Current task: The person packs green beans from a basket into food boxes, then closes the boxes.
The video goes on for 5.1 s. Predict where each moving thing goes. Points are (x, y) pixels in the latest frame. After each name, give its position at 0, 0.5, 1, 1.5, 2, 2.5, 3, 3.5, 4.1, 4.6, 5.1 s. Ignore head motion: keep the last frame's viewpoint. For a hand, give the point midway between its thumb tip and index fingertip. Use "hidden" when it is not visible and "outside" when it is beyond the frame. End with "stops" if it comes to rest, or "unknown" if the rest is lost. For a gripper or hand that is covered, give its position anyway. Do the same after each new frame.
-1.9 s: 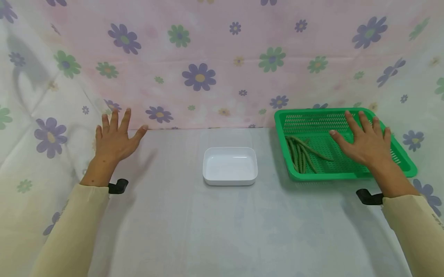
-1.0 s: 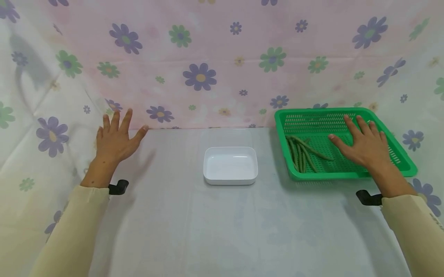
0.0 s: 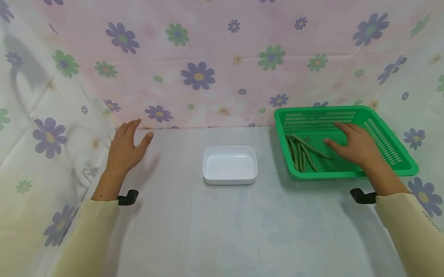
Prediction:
green bean: (310, 148) (310, 148) (310, 148) (310, 148) (310, 148) (311, 146) (313, 141) (311, 139) (292, 135) (265, 137) (243, 146)
left hand: (141, 126) (158, 136) (186, 148) (202, 159) (206, 164) stops
right hand: (326, 132) (318, 136) (308, 140) (304, 144) (304, 146) (306, 146) (308, 143) (304, 140) (285, 135) (260, 138) (238, 148)

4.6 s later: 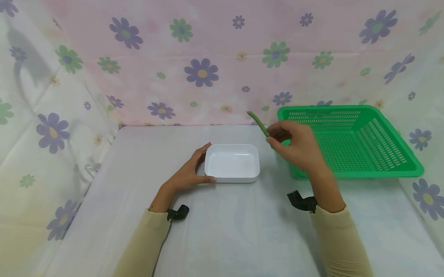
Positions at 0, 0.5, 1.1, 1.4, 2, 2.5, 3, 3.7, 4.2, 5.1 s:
green bean: (268, 135) (246, 144) (234, 154) (233, 159) (234, 161) stops
right hand: (263, 137) (241, 146) (228, 156) (228, 160) (229, 163) (230, 163) (231, 159) (256, 143) (288, 134) (302, 143)

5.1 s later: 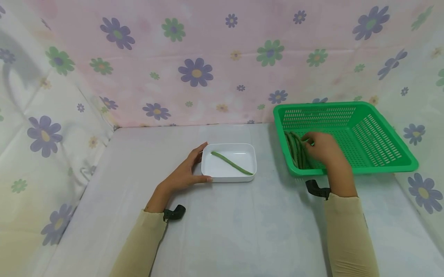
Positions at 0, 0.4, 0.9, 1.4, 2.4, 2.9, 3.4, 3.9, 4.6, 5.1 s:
green bean: (304, 148) (302, 147) (303, 146) (303, 141) (295, 133) (275, 134) (252, 141) (233, 153) (230, 162) (227, 168)
right hand: (298, 142) (297, 148) (298, 148) (300, 141) (289, 132) (271, 134) (247, 140) (229, 154) (227, 162) (228, 162)

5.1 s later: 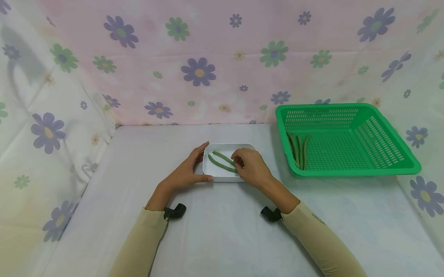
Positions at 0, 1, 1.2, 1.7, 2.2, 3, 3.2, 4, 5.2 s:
green bean: (296, 150) (296, 150) (296, 150) (296, 150) (296, 150) (296, 149) (296, 149) (299, 146) (292, 132)
right hand: (230, 162) (260, 138) (271, 132) (286, 129) (291, 138) (290, 152) (289, 153) (296, 145) (286, 134)

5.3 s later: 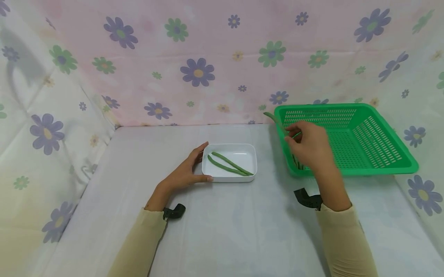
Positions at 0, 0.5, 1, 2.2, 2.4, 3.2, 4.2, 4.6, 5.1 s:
green bean: (287, 133) (261, 141) (240, 147) (232, 162) stops
right hand: (280, 134) (257, 142) (235, 149) (230, 164) (231, 163) (252, 144) (295, 134) (300, 141) (300, 147)

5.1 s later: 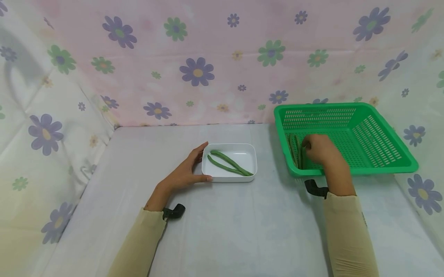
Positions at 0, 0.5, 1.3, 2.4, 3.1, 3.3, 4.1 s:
green bean: (302, 151) (301, 151) (302, 151) (306, 138) (280, 130) (270, 134) (235, 150)
right hand: (300, 147) (298, 152) (298, 153) (301, 136) (277, 132) (267, 136) (232, 152)

